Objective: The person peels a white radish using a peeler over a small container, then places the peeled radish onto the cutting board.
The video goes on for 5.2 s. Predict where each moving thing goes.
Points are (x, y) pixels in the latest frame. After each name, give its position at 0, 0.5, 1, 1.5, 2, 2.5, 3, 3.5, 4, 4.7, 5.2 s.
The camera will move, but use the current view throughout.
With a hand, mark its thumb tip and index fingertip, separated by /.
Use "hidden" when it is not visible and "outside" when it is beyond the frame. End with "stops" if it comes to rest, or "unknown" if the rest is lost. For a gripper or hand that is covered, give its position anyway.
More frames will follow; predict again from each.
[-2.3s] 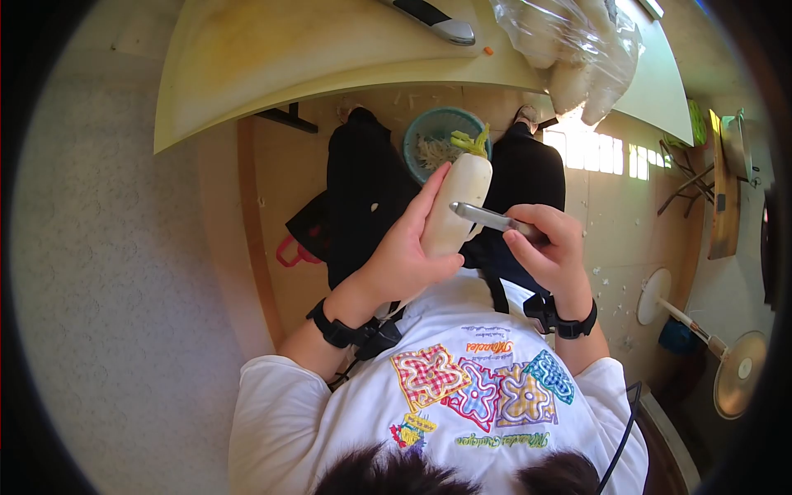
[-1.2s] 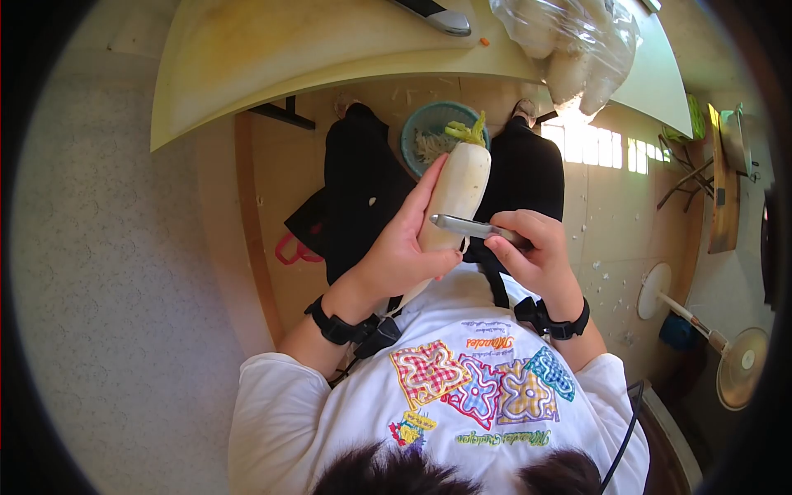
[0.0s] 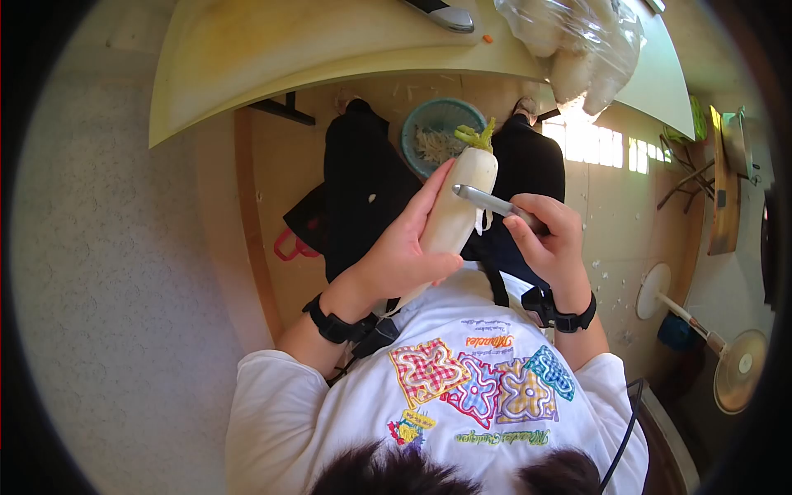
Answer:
white radish with green stem: (454, 212) (453, 210) (453, 211) (454, 214) (458, 219) (459, 221) (470, 223) (458, 210) (479, 205) (482, 214) (481, 224)
metal vegetable peeler: (495, 204) (494, 201) (493, 195) (497, 188) (501, 180) (504, 179) (528, 172) (533, 146) (519, 185) (519, 195) (566, 161)
left hand: (456, 261)/(452, 162) (454, 259)/(453, 159) (454, 260)/(449, 163) (454, 263)/(453, 167) (457, 266)/(456, 170) (456, 266)/(457, 167) (462, 282)/(470, 176) (463, 266)/(465, 179) (478, 270)/(493, 188) (485, 270)/(495, 192) (481, 279)/(492, 202)
right hand: (504, 220)/(513, 207) (503, 217)/(513, 206) (505, 212)/(514, 203) (507, 206)/(515, 201) (509, 200)/(518, 196) (514, 197)/(523, 197) (527, 186)/(529, 191) (540, 178)/(525, 179) (521, 198)/(509, 193) (515, 207)/(509, 196) (551, 183)/(553, 174)

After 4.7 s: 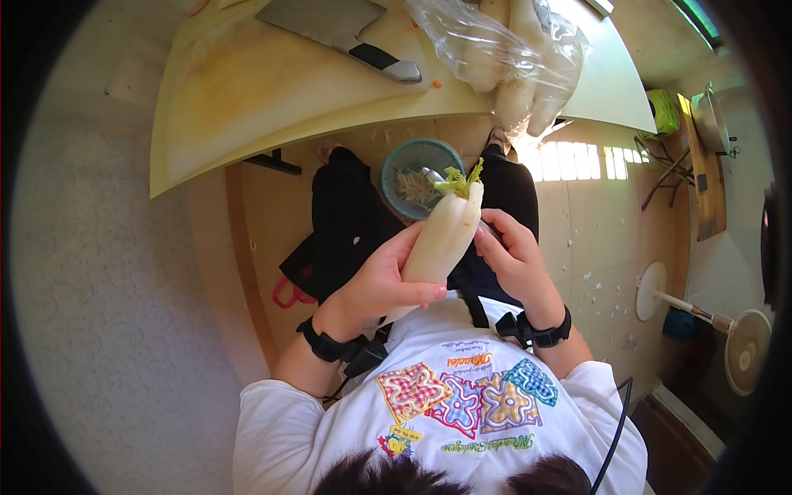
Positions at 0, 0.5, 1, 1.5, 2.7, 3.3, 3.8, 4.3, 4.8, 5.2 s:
white radish with green stem: (441, 243) (442, 252) (439, 251) (421, 238) (417, 233) (418, 234) (419, 236) (420, 237) (420, 243) (422, 247)
metal vegetable peeler: (478, 222) (513, 184) (515, 171) (499, 172) (439, 255) (442, 252) (444, 248) (448, 243) (461, 231) (469, 222)
left hand: (446, 291)/(452, 222) (446, 299)/(452, 231) (441, 289)/(446, 226) (436, 273)/(425, 213) (431, 267)/(422, 207) (431, 270)/(426, 208) unknown
right hand: (474, 233)/(469, 224) (501, 206)/(503, 197) (484, 213)/(498, 194) (486, 204)/(497, 192) (457, 260)/(458, 260) (457, 257)/(459, 257) (461, 252)/(460, 253) (465, 249)/(467, 250) (478, 238)/(479, 238) (482, 233)/(482, 233)

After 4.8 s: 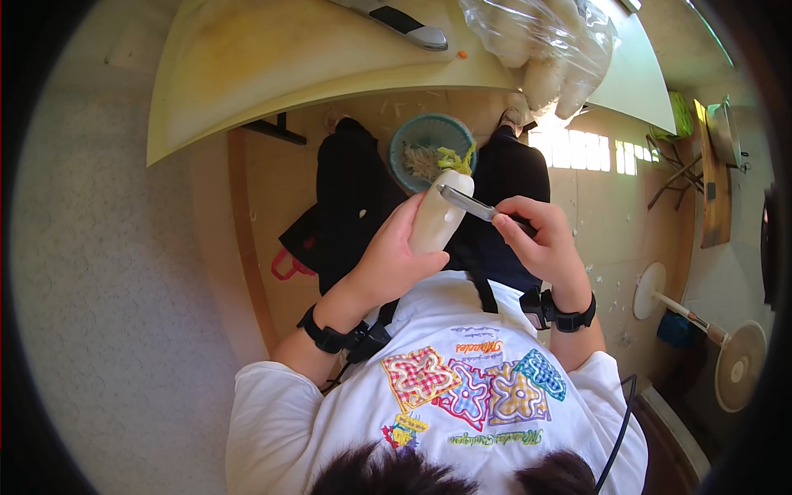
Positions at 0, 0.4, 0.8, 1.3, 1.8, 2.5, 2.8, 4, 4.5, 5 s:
white radish with green stem: (436, 219) (437, 224) (438, 223) (438, 223) (438, 224) (440, 225) (438, 225) (437, 227) (436, 227) (439, 235)
metal vegetable peeler: (480, 209) (489, 200) (488, 203) (467, 229) (471, 224) (474, 225) (472, 225) (478, 215) (477, 217) (508, 195)
left hand: (448, 256)/(444, 194) (444, 259)/(443, 196) (447, 261)/(446, 198) (444, 260)/(447, 197) (453, 260)/(452, 201) (445, 251)/(450, 202) (446, 250)/(451, 201) (445, 253)/(451, 201) (441, 254)/(446, 202) (443, 267)/(445, 210)
right hand: (498, 218)/(498, 218) (502, 214)/(501, 214) (501, 217)/(499, 219) (484, 237)/(484, 238) (486, 231)/(483, 239) (489, 233)/(487, 238) (488, 231)/(487, 237) (494, 222)/(494, 228) (492, 223)/(492, 229) (520, 206)/(513, 221)

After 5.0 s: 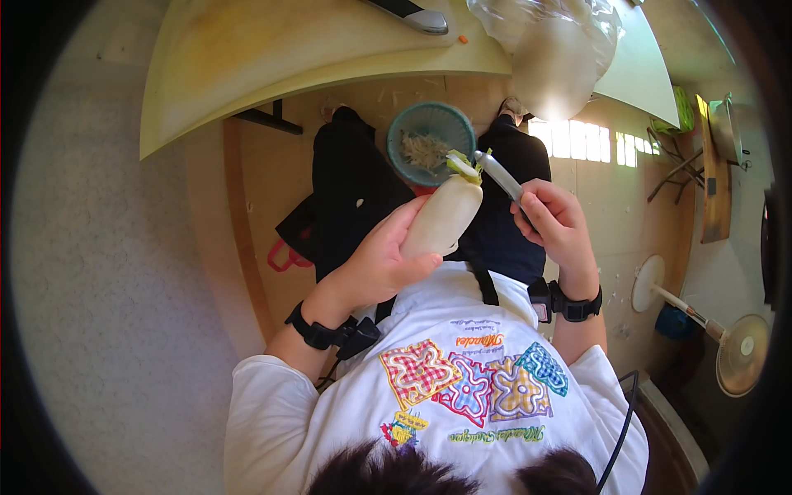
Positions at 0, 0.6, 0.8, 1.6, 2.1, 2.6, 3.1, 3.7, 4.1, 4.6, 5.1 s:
white radish with green stem: (438, 225) (430, 217) (424, 217) (409, 208) (397, 218) (390, 221) (402, 213) (412, 208) (413, 210) (414, 216) (415, 218)
metal vegetable peeler: (510, 184) (516, 175) (530, 166) (478, 175) (477, 181) (479, 175) (482, 169) (437, 225) (446, 216) (457, 204) (457, 207)
left hand: (442, 259)/(445, 199) (438, 250)/(437, 193) (438, 244)/(436, 193) (422, 244)/(427, 177) (390, 259)/(432, 189) (376, 262)/(428, 195) (420, 244)/(422, 181) (431, 245)/(412, 163) (431, 249)/(419, 169) (431, 255)/(424, 180) (430, 259)/(422, 179)
right hand: (522, 196)/(515, 212) (522, 194)/(521, 205) (500, 206)/(518, 207) (466, 210)/(464, 205) (470, 212)/(460, 190) (467, 217)/(463, 205) (487, 192)/(483, 188) (453, 235)/(456, 230) (458, 226)/(462, 221) (466, 213)/(468, 212) (470, 213)/(474, 214)

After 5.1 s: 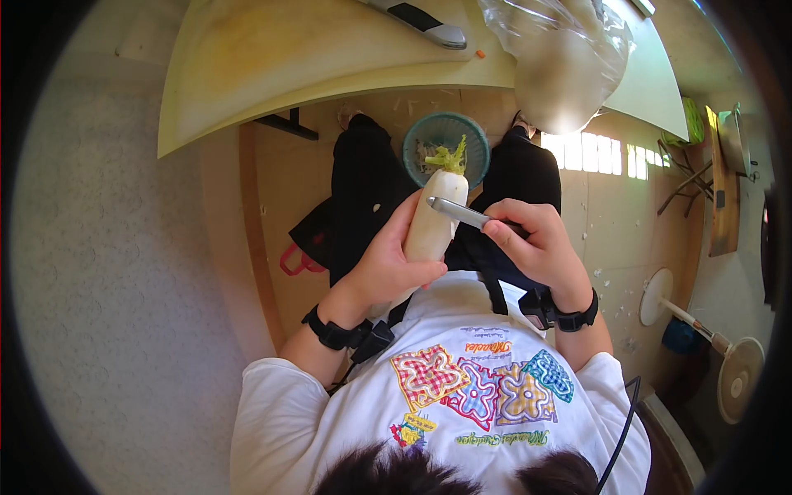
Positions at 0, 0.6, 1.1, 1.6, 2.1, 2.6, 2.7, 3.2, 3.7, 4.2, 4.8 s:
metal vegetable peeler: (473, 218) (476, 234) (475, 226) (481, 221) (484, 215) (506, 193) (519, 179) (504, 182) (504, 185) (505, 217) (485, 229)
left hand: (446, 268)/(439, 189) (446, 272)/(441, 192) (445, 276)/(441, 195) (446, 281)/(441, 200) (445, 281)/(441, 198) (456, 281)/(457, 202) (457, 276)/(457, 202) (440, 249)/(458, 173) (453, 255)/(472, 192) (462, 249)/(461, 182) (452, 263)/(464, 195)
right hand: (485, 225)/(489, 225) (489, 241)/(489, 240) (486, 236)/(488, 234) (490, 227)/(492, 231) (493, 222)/(492, 229) (512, 206)/(507, 216) (521, 200)/(515, 204) (514, 203)/(508, 202) (515, 206)/(506, 205) (515, 230)/(509, 225) (494, 243)/(497, 233)

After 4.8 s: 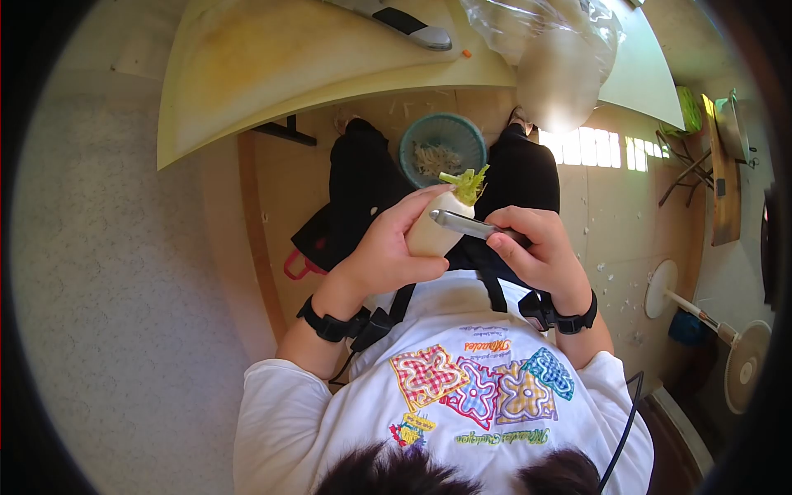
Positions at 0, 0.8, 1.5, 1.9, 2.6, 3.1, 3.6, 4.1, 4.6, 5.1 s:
white radish with green stem: (434, 231) (438, 247) (429, 248) (432, 250) (452, 265) (439, 251) (453, 241) (461, 264) (337, 187) (219, 45)
metal vegetable peeler: (476, 228) (476, 221) (478, 234) (473, 237) (488, 194) (526, 195) (519, 177) (495, 175) (496, 166) (504, 154)
left hand: (445, 263)/(455, 195) (443, 282)/(460, 225) (444, 280)/(465, 215) (442, 282)/(463, 223) (453, 301)/(485, 244) (450, 286)/(476, 221) (445, 263)/(470, 209) (452, 287)/(489, 231) (363, 211)/(354, 143) (233, 71)/(225, 19)
right hand: (486, 242)/(488, 231) (486, 232)/(485, 226) (488, 245)/(487, 239) (479, 249)/(480, 237) (493, 212)/(489, 221) (516, 218)/(509, 212) (506, 208)/(498, 202) (488, 209)/(480, 205) (494, 183)/(501, 187) (498, 167)/(502, 181)

